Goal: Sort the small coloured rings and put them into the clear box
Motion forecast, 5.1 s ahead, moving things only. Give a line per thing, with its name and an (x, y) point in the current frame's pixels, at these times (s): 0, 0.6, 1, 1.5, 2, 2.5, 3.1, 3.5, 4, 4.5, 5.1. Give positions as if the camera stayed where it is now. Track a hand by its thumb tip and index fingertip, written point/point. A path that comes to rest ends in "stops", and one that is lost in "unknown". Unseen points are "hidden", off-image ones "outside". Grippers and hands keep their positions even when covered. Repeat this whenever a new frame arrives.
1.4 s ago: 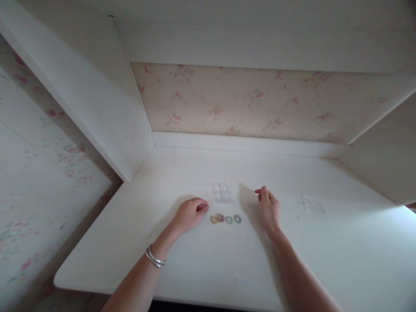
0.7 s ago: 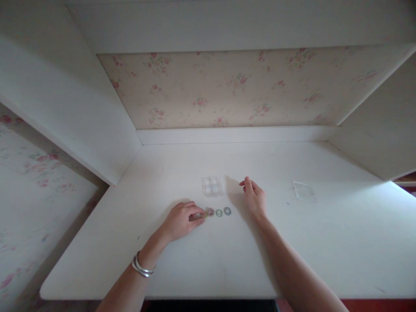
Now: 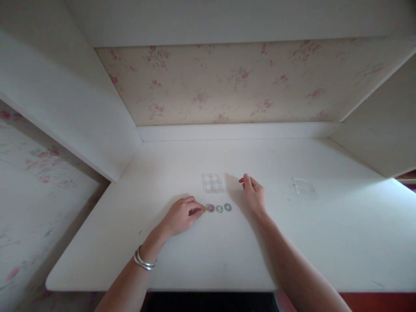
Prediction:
small yellow ring: (204, 209) (204, 193) (209, 178) (207, 178) (207, 178) hidden hidden hidden hidden hidden hidden
small yellow ring: hidden hidden hidden hidden hidden (208, 191) (207, 178) hidden hidden hidden hidden
small yellow ring: hidden hidden hidden hidden hidden hidden hidden (200, 212) (195, 197) (209, 177) hidden
left hand: (203, 211)/(205, 212) (204, 194)/(205, 195) (209, 178)/(211, 179) (194, 195)/(196, 194) (195, 202)/(199, 202) (197, 212)/(200, 212) (198, 214)/(200, 217) (198, 212)/(199, 215) (195, 197)/(196, 200) (208, 176)/(210, 178) (199, 193)/(202, 195)
right hand: (247, 175)/(239, 183) (248, 175)/(239, 183) (248, 175)/(239, 183) (221, 197)/(217, 197) (204, 213)/(205, 216) (210, 193)/(207, 194) (209, 177)/(207, 180) (219, 183)/(216, 183) (202, 214)/(202, 216) (203, 214)/(202, 217) (206, 206)/(203, 206)

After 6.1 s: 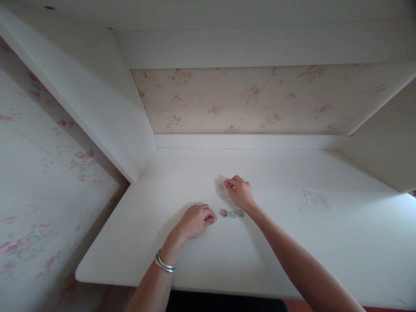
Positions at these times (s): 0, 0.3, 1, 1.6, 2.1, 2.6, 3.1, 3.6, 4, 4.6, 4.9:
small yellow ring: (216, 215) (216, 215) (220, 184) (223, 184) hidden hidden hidden hidden hidden hidden hidden
small purple ring: hidden hidden hidden (225, 212) (232, 199) (231, 182) (231, 184) (231, 184) hidden hidden hidden
small purple ring: hidden hidden hidden hidden hidden hidden (227, 212) (222, 198) (232, 182) hidden hidden
small purple ring: hidden hidden hidden hidden hidden hidden hidden hidden hidden (230, 196) (237, 181)
left hand: (214, 219)/(215, 222) (216, 216)/(215, 218) (221, 183)/(220, 185) (218, 182)/(218, 184) (226, 212)/(226, 215) (226, 216)/(227, 217) (227, 213)/(228, 215) (224, 197)/(222, 199) (232, 180)/(233, 182) (221, 184)/(223, 184) (227, 211)/(227, 213)
right hand: (226, 183)/(223, 184) (240, 188)/(237, 189) (229, 216)/(226, 216) (229, 214)/(226, 218) (234, 200)/(231, 200) (234, 183)/(230, 182) (243, 182)/(239, 185) (231, 210)/(229, 213) (230, 218)/(231, 221) (234, 198)/(229, 199) (240, 183)/(237, 183)

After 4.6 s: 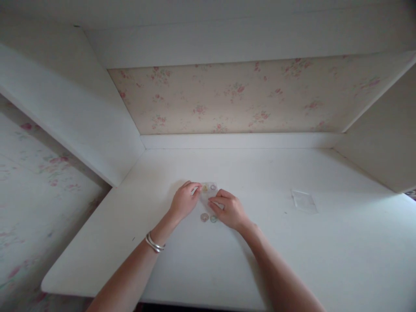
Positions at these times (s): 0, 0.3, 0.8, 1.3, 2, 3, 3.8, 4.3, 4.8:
small purple ring: (209, 200) (218, 184) (213, 186) hidden hidden hidden hidden hidden hidden
small purple ring: hidden hidden (204, 217) (200, 203) (212, 185) hidden hidden hidden hidden
small purple ring: hidden hidden hidden hidden (204, 215) (210, 187) hidden hidden hidden
small purple ring: hidden hidden hidden hidden hidden (204, 216) (200, 194) (214, 185) hidden
small purple ring: hidden hidden hidden hidden hidden hidden hidden (204, 217) (208, 201)
left hand: (200, 188)/(203, 187) (203, 217)/(205, 218) (203, 221)/(207, 217) (200, 203)/(202, 204) (211, 183)/(213, 185) (203, 215)/(205, 216) (199, 194)/(200, 195) (212, 182)/(213, 183) (203, 185)/(205, 186)
right hand: (211, 203)/(208, 203) (220, 185)/(219, 186) (216, 184)/(214, 183) (216, 197)/(214, 199) (207, 216)/(208, 221) (214, 187)/(212, 186) (208, 214)/(205, 215) (206, 221)/(207, 223) (211, 203)/(207, 204)

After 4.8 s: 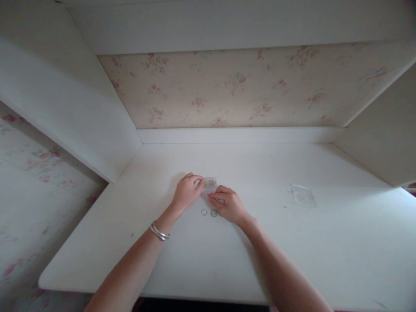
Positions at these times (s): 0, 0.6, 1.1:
small purple ring: (208, 196) (211, 181) (212, 182)
left hand: (203, 180)/(205, 181) (204, 217)/(206, 217) (204, 216)/(205, 213)
right hand: (211, 198)/(207, 200) (214, 181)/(213, 180) (222, 179)/(219, 180)

